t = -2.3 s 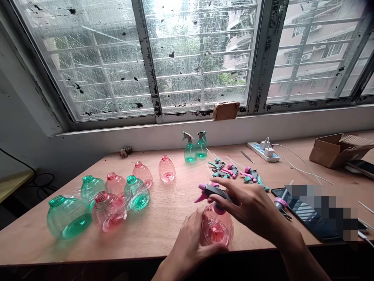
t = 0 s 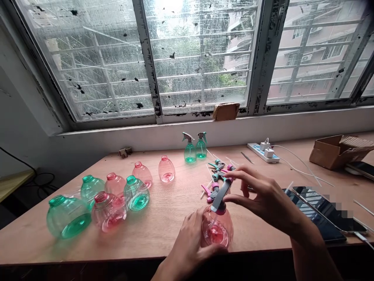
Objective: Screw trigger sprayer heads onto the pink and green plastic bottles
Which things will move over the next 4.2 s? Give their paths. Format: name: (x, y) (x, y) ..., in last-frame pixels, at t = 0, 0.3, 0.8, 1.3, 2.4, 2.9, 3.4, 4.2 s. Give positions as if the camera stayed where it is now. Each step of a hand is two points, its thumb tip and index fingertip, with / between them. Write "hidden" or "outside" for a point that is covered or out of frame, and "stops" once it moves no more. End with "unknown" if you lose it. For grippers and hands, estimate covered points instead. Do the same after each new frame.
pink plastic bottle: (217, 228) (217, 228) (215, 225) (220, 234) (216, 232) (203, 220) (206, 225) (215, 237)
pink and gray trigger sprayer: (221, 195) (224, 198) (219, 203) (226, 206) (216, 210) (197, 189) (195, 188) (230, 222)
left hand: (225, 251)/(213, 207) (226, 251)/(213, 208) (227, 248)/(212, 207) (229, 257)/(219, 214) (230, 266)/(216, 215) (211, 232)/(198, 205) unknown
right hand: (226, 197)/(222, 179) (226, 198)/(225, 180) (225, 214)/(219, 205) (244, 222)/(208, 201) (216, 217)/(206, 200) (194, 192)/(202, 190) (194, 191)/(196, 190) (249, 250)/(224, 224)

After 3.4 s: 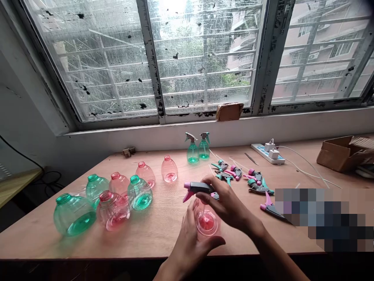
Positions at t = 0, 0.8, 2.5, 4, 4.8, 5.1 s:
pink plastic bottle: (210, 227) (218, 238) (186, 200) (202, 159) stops
pink and gray trigger sprayer: (199, 189) (236, 224) (182, 177) (201, 142) stops
pink plastic bottle: (169, 169) (169, 169) (169, 169) (169, 169) (197, 212) (202, 212)
right hand: (197, 192)/(200, 191) (255, 253)/(228, 226) (181, 199)/(182, 168) (164, 171)/(173, 164) (223, 210)/(208, 188) (220, 204)/(214, 193)

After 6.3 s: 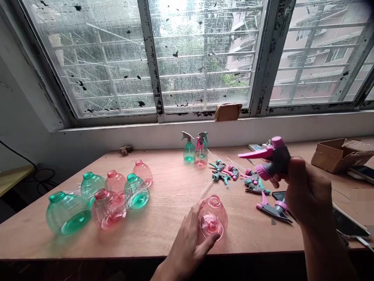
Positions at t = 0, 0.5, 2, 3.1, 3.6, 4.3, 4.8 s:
left hand: (217, 235)/(206, 202) (218, 236)/(208, 203) (220, 243)/(209, 204) (207, 223)/(197, 198) (206, 219)/(198, 201) (211, 225)/(202, 199) (210, 224)/(198, 197)
right hand: (294, 160)/(282, 182) (229, 185)/(225, 186) (223, 196)/(211, 186) (215, 196)/(207, 174) (215, 196)/(206, 174) (213, 195)/(205, 173) (212, 201)/(201, 179)

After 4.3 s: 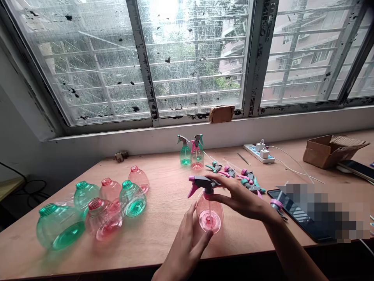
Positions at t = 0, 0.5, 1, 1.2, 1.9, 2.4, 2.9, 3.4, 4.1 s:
left hand: (208, 229)/(199, 203) (207, 227)/(195, 201) (203, 222)/(195, 203) (199, 217)/(194, 206) (205, 223)/(195, 204) (197, 218)/(194, 205) (202, 220)/(196, 209) (201, 219)/(197, 207) (204, 221)/(199, 201)
right hand: (209, 199)/(199, 177) (207, 204)/(196, 183) (205, 203)/(196, 186) (205, 202)/(196, 187) (207, 198)/(200, 188) (207, 197)/(201, 190) (206, 198)/(207, 194) (205, 203)/(204, 193) (206, 205)/(207, 198)

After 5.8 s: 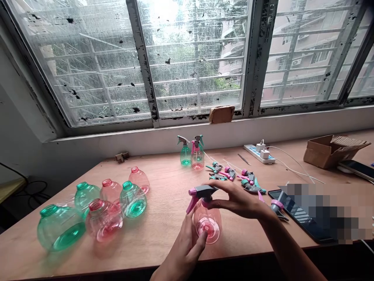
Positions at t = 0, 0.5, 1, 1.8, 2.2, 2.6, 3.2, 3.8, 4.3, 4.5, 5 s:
pink plastic bottle: (207, 223) (208, 224) (207, 223) (207, 224) (206, 222) (203, 222) (201, 219) (188, 205) (184, 167) stops
pink and gray trigger sprayer: (202, 194) (202, 193) (201, 193) (200, 195) (198, 193) (196, 193) (192, 189) (183, 180) (181, 148) stops
left hand: (207, 230)/(199, 202) (206, 228)/(196, 202) (203, 226)/(195, 203) (209, 232)/(194, 202) (208, 235)/(194, 204) (207, 230)/(194, 200) (203, 222)/(191, 202) (190, 213)/(176, 198) (194, 221)/(180, 200) (194, 221)/(182, 201) (197, 222)/(189, 203)
right hand: (206, 207)/(198, 193) (206, 207)/(203, 200) (205, 207)/(204, 200) (204, 210)/(202, 202) (202, 205)/(202, 199) (200, 204)/(200, 199) (195, 199)/(195, 194) (184, 187)/(185, 183) (181, 157)/(184, 154) (180, 156)/(183, 151) (162, 179)/(172, 160)

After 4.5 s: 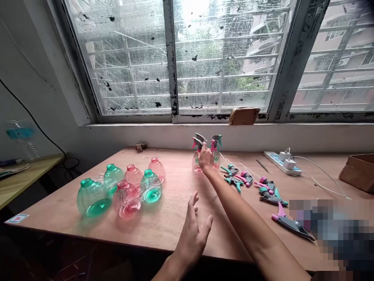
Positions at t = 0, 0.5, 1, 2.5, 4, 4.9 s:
green plastic bottle: (151, 187) (151, 187) (151, 187) (219, 216) stops
teal and gray trigger sprayer: (234, 182) (234, 182) (234, 182) (234, 182) hidden (230, 195)
left hand: (209, 216)/(197, 194) (212, 217)/(205, 198) (220, 227)/(221, 208) (227, 233)/(212, 198) (227, 234)/(215, 197) (230, 234)/(215, 197)
right hand: (197, 152)/(200, 147) (178, 171)/(190, 154) (144, 180)/(142, 176) (231, 198)/(221, 188) unknown

